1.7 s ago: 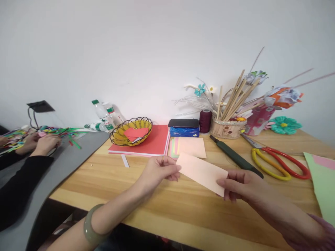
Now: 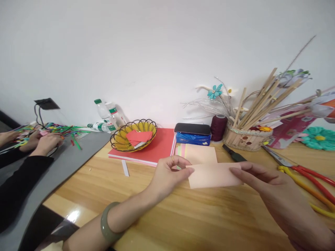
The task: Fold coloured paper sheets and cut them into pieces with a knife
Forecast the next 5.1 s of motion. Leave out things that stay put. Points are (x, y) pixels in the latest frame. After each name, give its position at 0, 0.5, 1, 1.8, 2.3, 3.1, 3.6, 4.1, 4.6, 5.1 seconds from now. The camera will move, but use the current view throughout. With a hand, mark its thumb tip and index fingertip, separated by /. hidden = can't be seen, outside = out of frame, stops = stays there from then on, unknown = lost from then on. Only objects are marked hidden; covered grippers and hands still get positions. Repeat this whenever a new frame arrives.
folded peach paper sheet: (215, 175) (216, 173) (215, 174) (217, 174) (216, 178) (204, 201) (204, 201) (198, 202) (203, 200) (204, 200)
left hand: (195, 170)/(190, 169) (194, 167)/(187, 168) (194, 167)/(188, 169) (194, 169)/(188, 170) (196, 174)/(190, 175) (183, 196)/(182, 200) (185, 196)/(199, 200) (192, 197)/(207, 199) (191, 193)/(208, 197) (191, 206)/(203, 197)

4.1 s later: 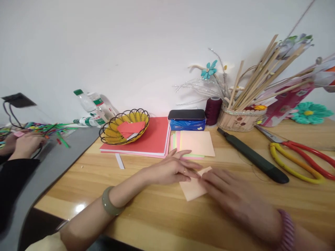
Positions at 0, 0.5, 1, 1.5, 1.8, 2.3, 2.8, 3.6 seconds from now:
dark green craft knife: (253, 157) (253, 157) (253, 157) (253, 157) (253, 157) (253, 157) (253, 157) (241, 148)
left hand: (189, 181)/(204, 181) (188, 178)/(205, 180) (189, 189)/(200, 180) (189, 193)/(196, 180) (192, 194)/(200, 176) (189, 195)/(200, 170) (188, 191)/(198, 165) (196, 210)/(206, 197)
right hand: (210, 186)/(198, 185) (202, 216)/(189, 193) (204, 244)/(185, 194) (216, 229)/(203, 190) outside/(189, 206) (218, 203)/(202, 181) (219, 196)/(208, 172) (244, 158)/(246, 143)

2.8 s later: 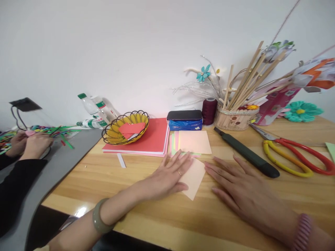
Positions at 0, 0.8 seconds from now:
dark green craft knife: (247, 153) (236, 145)
left hand: (186, 187)/(195, 162) (193, 203)/(203, 192)
right hand: (215, 190)/(205, 169) (238, 154)/(241, 141)

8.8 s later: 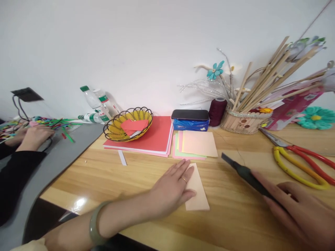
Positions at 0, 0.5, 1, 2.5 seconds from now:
folded peach paper sheet: (195, 188) (191, 190) (166, 146) (161, 143)
peach paper sheet: (199, 143) (199, 143) (200, 144) (213, 194)
left hand: (195, 193)/(194, 167) (185, 182)/(187, 162) (162, 144)/(162, 142) (195, 197)/(198, 181)

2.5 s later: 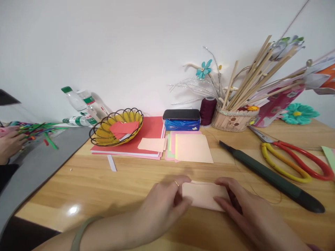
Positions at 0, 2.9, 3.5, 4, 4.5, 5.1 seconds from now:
left hand: (187, 200)/(190, 182) (184, 196)/(187, 197) (185, 198)/(188, 197) (177, 206)/(186, 200) (182, 187)/(187, 184) (180, 184)/(188, 178)
right hand: (218, 193)/(215, 185) (221, 195)/(216, 193) unknown

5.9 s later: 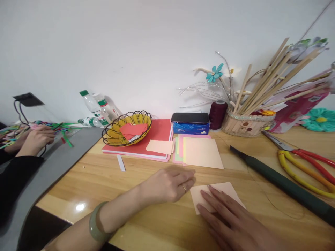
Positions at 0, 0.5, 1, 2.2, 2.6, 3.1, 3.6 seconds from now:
left hand: (189, 185)/(196, 181) (186, 195)/(179, 200) (184, 198)/(182, 200) (186, 198)/(184, 198) (186, 197)/(192, 193) (189, 211)/(195, 203) (193, 209)/(195, 205)
right hand: (216, 221)/(197, 207) (217, 219)/(199, 207) (220, 221)/(197, 207) (219, 220)/(194, 206) (221, 223)/(195, 207) (210, 234)/(195, 207) outside/(242, 210)

